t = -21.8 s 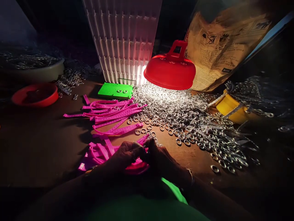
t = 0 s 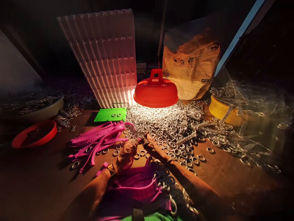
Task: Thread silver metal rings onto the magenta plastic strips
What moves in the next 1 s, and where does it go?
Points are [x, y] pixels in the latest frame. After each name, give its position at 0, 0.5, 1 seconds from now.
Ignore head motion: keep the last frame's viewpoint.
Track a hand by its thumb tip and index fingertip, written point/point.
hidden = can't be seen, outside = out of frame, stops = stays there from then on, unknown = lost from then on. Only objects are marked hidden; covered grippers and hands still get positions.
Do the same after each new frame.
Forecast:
right hand: [142, 138]/[144, 141] [142, 133]/[145, 139] [154, 194]/[150, 179]

